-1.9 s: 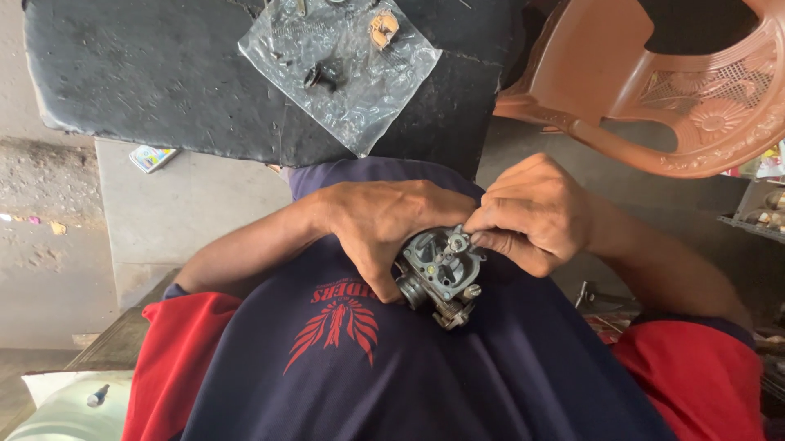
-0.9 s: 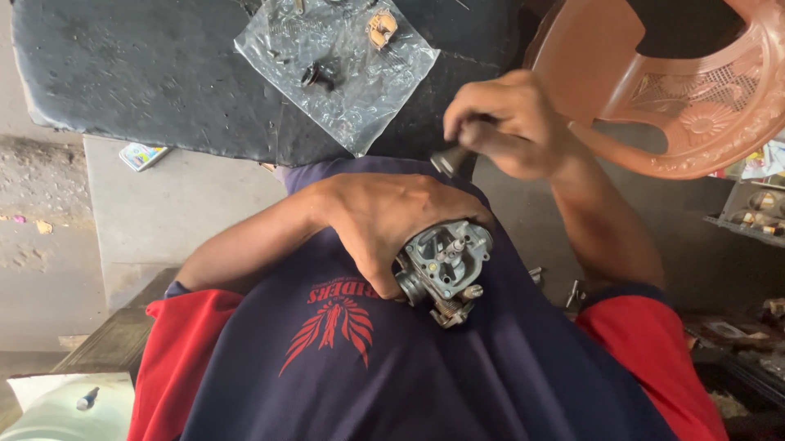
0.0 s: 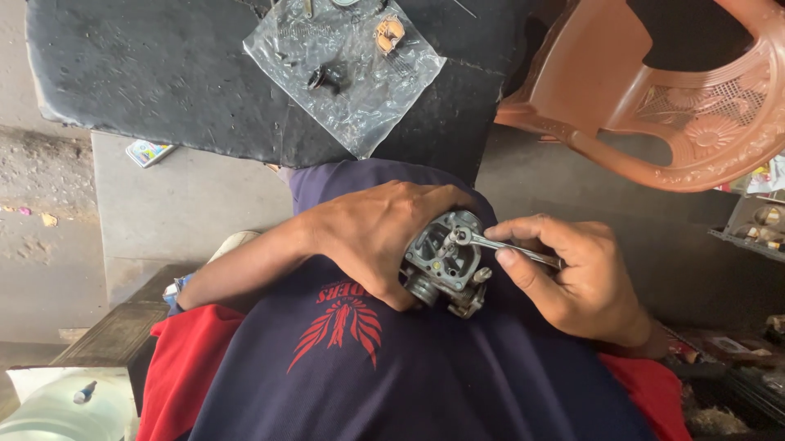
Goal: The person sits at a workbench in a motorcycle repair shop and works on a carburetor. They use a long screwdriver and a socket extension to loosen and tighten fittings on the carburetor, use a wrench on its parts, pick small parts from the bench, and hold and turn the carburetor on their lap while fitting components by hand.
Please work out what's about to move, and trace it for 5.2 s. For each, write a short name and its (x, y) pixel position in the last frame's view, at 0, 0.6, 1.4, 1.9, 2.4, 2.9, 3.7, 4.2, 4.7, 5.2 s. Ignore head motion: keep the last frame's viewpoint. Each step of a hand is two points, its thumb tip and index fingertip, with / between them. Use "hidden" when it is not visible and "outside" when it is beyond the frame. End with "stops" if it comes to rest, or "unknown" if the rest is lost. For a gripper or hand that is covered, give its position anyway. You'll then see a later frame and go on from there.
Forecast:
grey metal carburetor: (443, 261) (453, 247) (414, 180) (399, 202) (406, 168) (405, 155) (414, 171) (414, 178) (445, 171) (464, 178)
small steel wrench: (509, 249) (485, 193) (459, 196) (451, 185) (468, 175) (446, 175) (464, 143) (473, 200) (488, 205) (520, 171)
left hand: (412, 301)/(474, 214) (427, 287)/(476, 195) (413, 229)/(404, 121) (378, 243)/(411, 139) (396, 210)/(402, 114) (408, 191)/(388, 96) (404, 207)/(403, 110) (407, 219)/(400, 113) (445, 209)/(427, 109) (460, 214)/(439, 118)
right hand: (502, 252)/(497, 235) (485, 197)/(477, 182) (455, 199)/(464, 181) (455, 190)/(461, 174) (466, 181)/(479, 167) (442, 174)/(453, 166) (465, 139)/(473, 122) (473, 203)/(483, 199) (479, 208)/(499, 208) (512, 174)/(525, 164)

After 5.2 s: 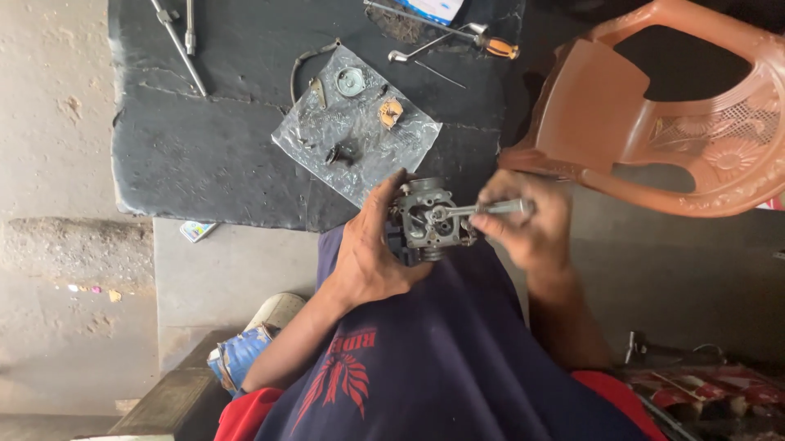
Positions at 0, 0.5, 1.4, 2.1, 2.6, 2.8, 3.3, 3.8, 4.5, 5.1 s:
grey metal carburetor: (428, 219) (443, 223) (408, 202) (406, 206) (413, 218) (415, 222) (416, 227) (411, 216) (401, 191) (391, 200)
small steel wrench: (483, 208) (484, 162) (476, 167) (488, 211) (479, 197) (468, 191) (425, 212) (437, 183) (462, 211) (461, 204)
small brass jet tube: hidden hidden (433, 203) (441, 209) (446, 220) (447, 225) (433, 232) (440, 214) (430, 190) (427, 204)
left hand: (432, 253)/(395, 169) (436, 262)/(423, 167) (411, 233)/(398, 163) (409, 238)/(398, 165) (412, 244)/(415, 178) (413, 247)/(423, 181) (419, 248)/(428, 188) (408, 236)/(412, 179) (405, 221)/(388, 155) (396, 230)/(383, 162)
right hand: (476, 212)/(486, 202) (474, 195)/(460, 176) (489, 183)/(483, 157) (493, 207)/(482, 203) (483, 191)/(476, 192) (471, 190)/(464, 185) (425, 216)/(414, 215) (446, 190)/(436, 172) (473, 216)/(467, 205) (472, 199)/(470, 191)

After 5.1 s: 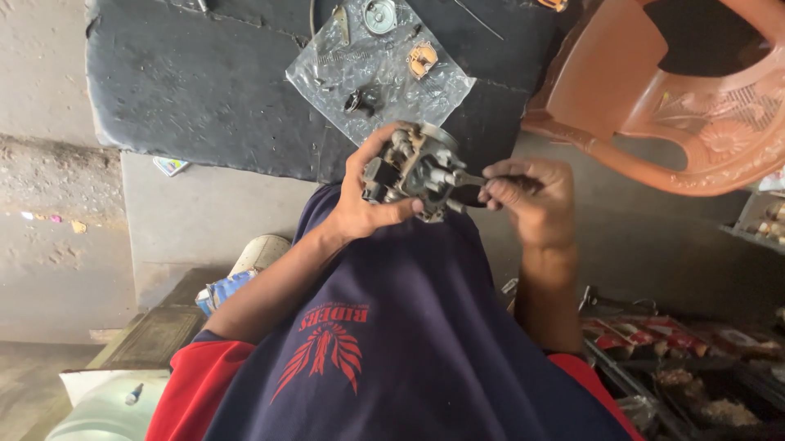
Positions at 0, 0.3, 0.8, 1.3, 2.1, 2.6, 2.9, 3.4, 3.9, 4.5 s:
grey metal carburetor: (415, 172) (435, 192) (431, 187) (424, 164) (428, 170) stops
small steel wrench: (488, 183) (505, 190) (531, 98) (528, 199) (511, 203) (505, 204) (504, 199) (505, 195) stops
small brass jet tube: (450, 179) (475, 211) (464, 198) (468, 175) (472, 183) stops
left hand: (417, 205)/(409, 127) (435, 227)/(450, 151) (431, 216)/(443, 152) (435, 202)/(427, 127) (434, 211)/(427, 129) stops
right hand: (501, 179)/(500, 169) (511, 187)/(506, 176) (544, 137)/(535, 115) (497, 187)/(499, 182) (482, 192)/(491, 168) (481, 189)/(485, 174) (476, 185)/(488, 180) (477, 185)/(488, 177) (479, 192)/(488, 170) (475, 195)/(487, 174)

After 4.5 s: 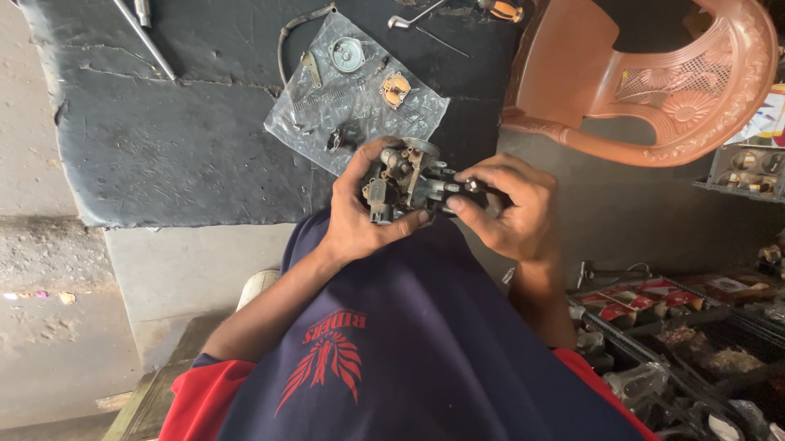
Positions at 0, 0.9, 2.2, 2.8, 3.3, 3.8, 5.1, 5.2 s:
grey metal carburetor: (407, 183) (400, 182) (347, 152) (344, 133) (351, 129) (361, 136) (369, 143) (376, 150)
small steel wrench: (483, 190) (537, 173) (398, 66) (372, 52) (431, 74) (429, 86) (478, 120) (480, 126)
small brass jet tube: (454, 187) (493, 183) (382, 61) hidden hidden hidden hidden hidden
left hand: (422, 219)/(397, 143) (411, 216)/(394, 142) (352, 173)/(339, 121) (352, 151)/(334, 106) (358, 148)/(343, 101) (370, 156)/(354, 107) (354, 162)/(373, 103) (356, 170)/(380, 108)
right hand: (454, 199)/(462, 178) (511, 185)/(509, 178) (385, 69)/(385, 65) (368, 56)/(368, 47) (419, 78)/(424, 73) (417, 85)/(425, 74) (474, 113)/(458, 107) (495, 115)/(456, 111)

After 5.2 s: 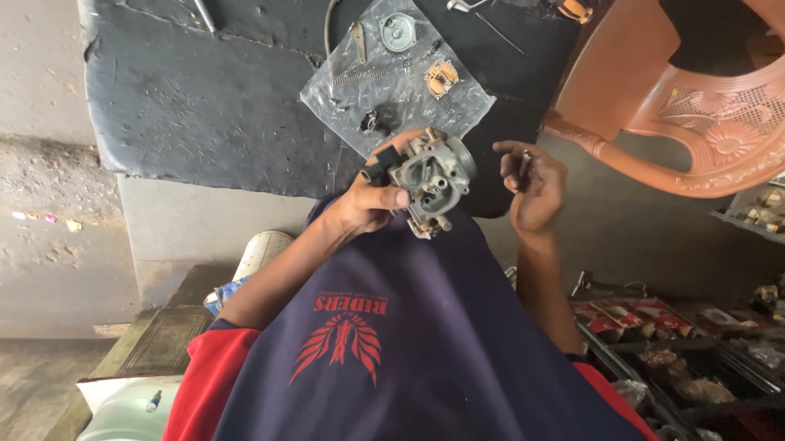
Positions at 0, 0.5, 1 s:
grey metal carburetor: (424, 179) (453, 200) (439, 197)
small steel wrench: (524, 167) (506, 155) hidden
left hand: (404, 199)/(434, 135) (409, 201)/(462, 197) (401, 188)/(451, 187)
right hand: (541, 160)/(503, 147) (515, 159)/(503, 154) (460, 137)/(462, 139)

